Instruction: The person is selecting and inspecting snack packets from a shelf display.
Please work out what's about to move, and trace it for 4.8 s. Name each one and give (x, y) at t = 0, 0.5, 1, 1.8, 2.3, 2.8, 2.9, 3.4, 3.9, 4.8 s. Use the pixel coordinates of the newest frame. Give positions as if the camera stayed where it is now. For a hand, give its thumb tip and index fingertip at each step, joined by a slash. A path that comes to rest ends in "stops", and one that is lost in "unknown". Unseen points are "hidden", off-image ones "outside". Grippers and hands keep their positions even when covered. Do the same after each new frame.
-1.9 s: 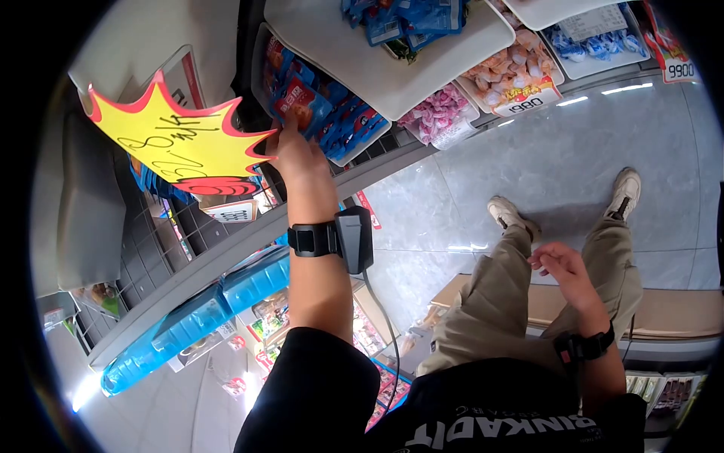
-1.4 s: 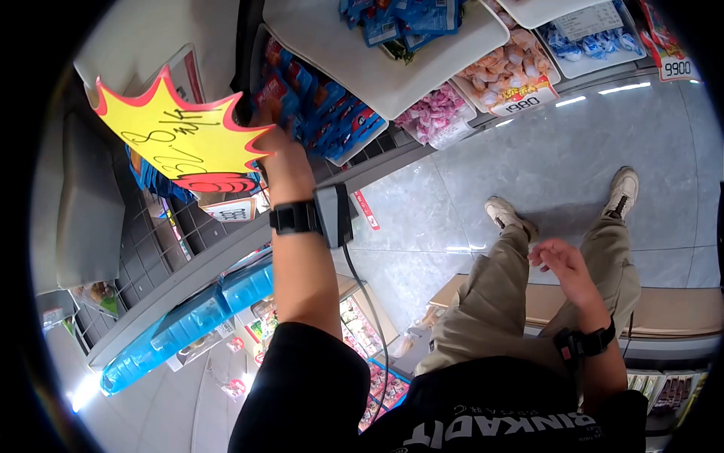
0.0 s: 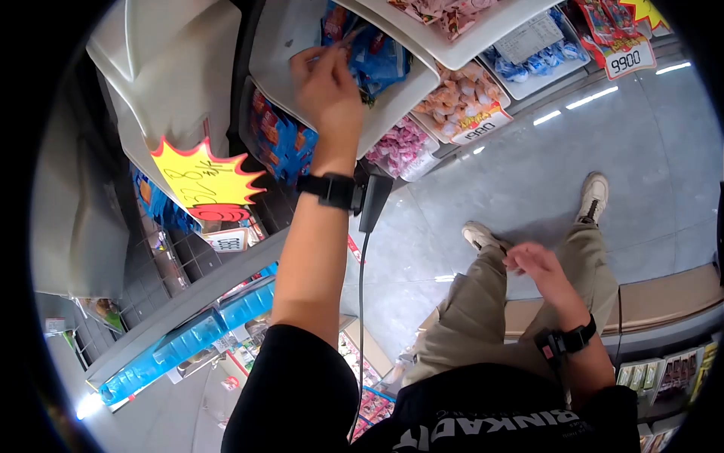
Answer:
blue and red snack packet: (346, 43) (454, 224) (312, 192) (298, 206) (295, 198) (397, 270) (402, 278) (387, 242) (300, 207) (295, 189)
left hand: (343, 53)/(340, 44) (436, 263)/(430, 232) (312, 206)/(316, 197) (289, 212)/(294, 209) (285, 201)/(288, 198) (376, 257)/(377, 239) (387, 259)/(388, 240) (382, 246)/(392, 239) (291, 208)/(294, 206) (286, 186)/(285, 182)
right hand: (519, 252)/(510, 252) (464, 221)/(457, 203) (487, 248)/(479, 242) (496, 264)/(488, 259) (492, 264)/(484, 258) (435, 256)/(431, 228) (424, 272)/(417, 252) (417, 266)/(421, 259) (442, 265)/(437, 261) (445, 263)/(438, 258)

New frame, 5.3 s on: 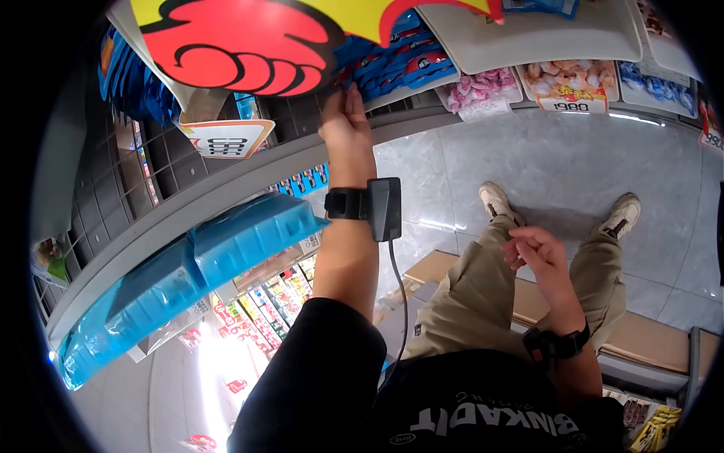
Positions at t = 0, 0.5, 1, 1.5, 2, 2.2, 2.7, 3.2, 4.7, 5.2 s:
blue and red snack packet: hidden hidden hidden outside (529, 214) (493, 206) (367, 113) (359, 93) (352, 68) hidden
left hand: (330, 82)/(336, 83) (351, 88)/(355, 111) outside outside (498, 218)/(500, 186) (475, 222)/(480, 190) (351, 118)/(363, 108) (339, 92)/(338, 90) (340, 64)/(340, 74) (354, 70)/(352, 75)
right hand: (520, 242)/(513, 233) (534, 239)/(529, 234) (538, 249)/(536, 246) (551, 239)/(545, 234) (553, 211)/(546, 195) (506, 219)/(512, 208) (522, 232)/(520, 214) (531, 241)/(527, 219) (536, 244)/(529, 227) (539, 245)/(533, 229)

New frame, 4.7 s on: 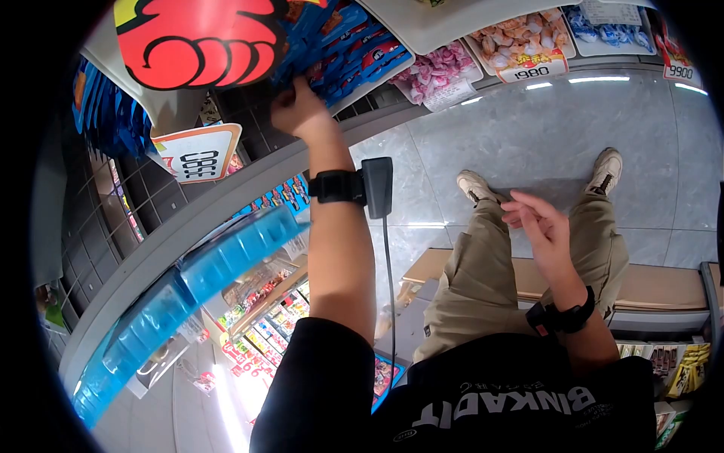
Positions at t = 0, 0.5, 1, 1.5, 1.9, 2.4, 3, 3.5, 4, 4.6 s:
blue and red snack packet: hidden hidden hidden outside outside (470, 177) (419, 175) (398, 130) (332, 86) (352, 63)
left hand: (298, 72)/(300, 82) (312, 74)/(311, 80) (425, 36)/(409, 41) outside outside (427, 163)/(438, 163) (391, 190)/(425, 164) (382, 141)/(403, 133) (309, 93)/(325, 99) (327, 59)/(334, 59)
right hand: (524, 207)/(514, 192) (528, 207)/(518, 193) (555, 204)/(546, 190) (598, 208)/(589, 195) (585, 203)/(574, 190) (526, 172)/(490, 157) (447, 202)/(446, 184) (486, 213)/(486, 179) (559, 217)/(559, 193) (546, 220)/(543, 199)

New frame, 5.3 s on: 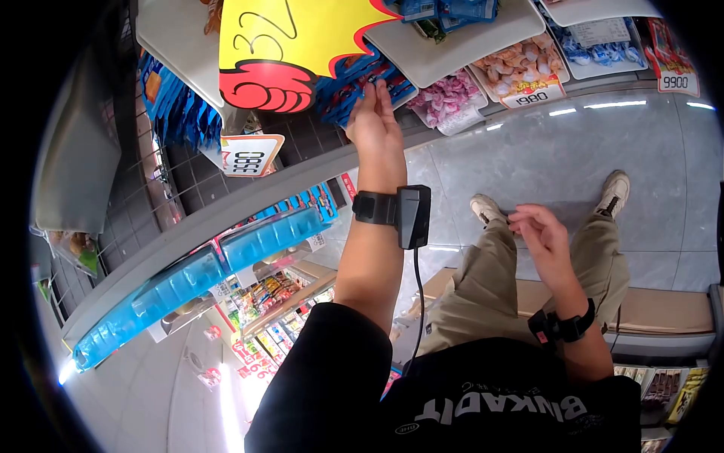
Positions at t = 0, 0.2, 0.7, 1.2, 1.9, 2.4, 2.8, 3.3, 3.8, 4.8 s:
blue and red snack packet: hidden hidden hidden outside (457, 115) (451, 180) (396, 130) (297, 84) (295, 46) hidden
left hand: (365, 82)/(367, 83) (363, 75)/(367, 80) (370, 73)/(379, 91) (505, 16)/(467, 5) (420, 130)/(427, 132) (444, 196)/(453, 187) (398, 143)/(403, 133) (282, 94)/(295, 83) (297, 49)/(288, 35) (474, 5)/outside
right hand: (524, 221)/(519, 208) (524, 221)/(518, 210) (526, 224)/(521, 213) (548, 223)/(544, 210) (518, 167)/(505, 138) (464, 196)/(468, 187) (495, 205)/(496, 196) (538, 210)/(536, 202) (558, 208)/(554, 203) (549, 219)/(544, 213)

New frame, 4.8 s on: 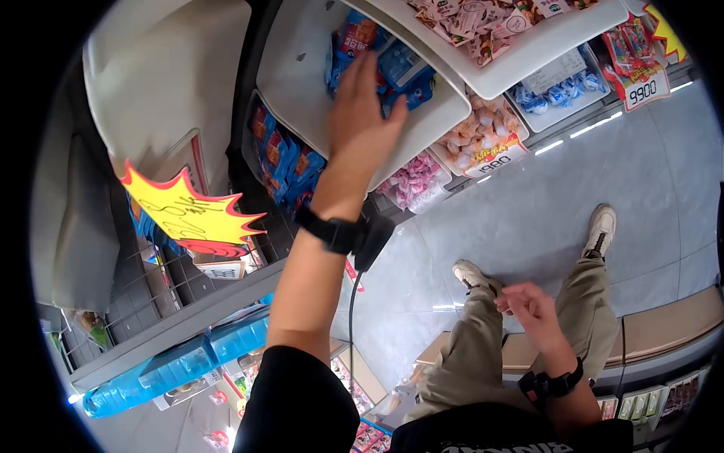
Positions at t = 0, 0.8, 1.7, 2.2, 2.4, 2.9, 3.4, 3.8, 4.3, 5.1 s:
blue and red snack packet: (358, 40) (433, 273) (256, 189) (244, 179) (251, 171) (251, 140) (255, 122) hidden hidden hidden
blue and red snack packet: hidden hidden hidden hidden hidden hidden hidden hidden (362, 44) (402, 203)
left hand: (400, 95)/(374, 57) (410, 245)/(415, 238) (254, 202)/(258, 199) (239, 191)/(242, 183) (246, 185)/(243, 177) (252, 148)/(257, 138) (257, 135)/(254, 131) (267, 144)/(250, 132) (375, 38)/(348, 27) (397, 214)/(381, 180)
right hand: (512, 297)/(507, 291) (479, 287)/(475, 261) (458, 295)/(456, 287) (485, 290)/(480, 286) (483, 295)/(478, 290) (493, 297)/(490, 290) (491, 302)/(487, 294) (503, 305)/(498, 298) (573, 299)/(568, 290) (522, 286)/(530, 239)

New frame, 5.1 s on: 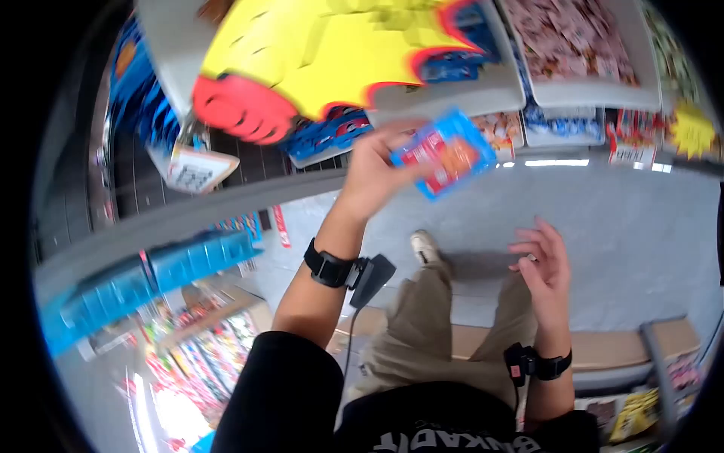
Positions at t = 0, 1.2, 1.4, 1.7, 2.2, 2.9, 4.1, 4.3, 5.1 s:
blue and red snack packet: (445, 154) (259, 156) (242, 124) hidden hidden hidden hidden hidden hidden
blue and red snack packet: hidden hidden hidden hidden hidden (392, 29) (382, 169) (306, 137) (271, 59)
left hand: (438, 162)/(429, 126) (250, 158)/(251, 151) (238, 127)/(240, 123) (228, 82)/(215, 77) (228, 90)/(206, 89) (390, 235)/(397, 232) (367, 179)/(362, 153) (302, 146)/(301, 132) (269, 45)/(260, 49)
right hand: (517, 260)/(530, 224) (432, 127)/(423, 111) (441, 122)/(436, 117) (446, 120)/(440, 117) (445, 122)/(443, 118) (404, 41)/(412, 9) (410, 151)/(412, 154) (440, 151)/(435, 146) (578, 188)/(567, 181)

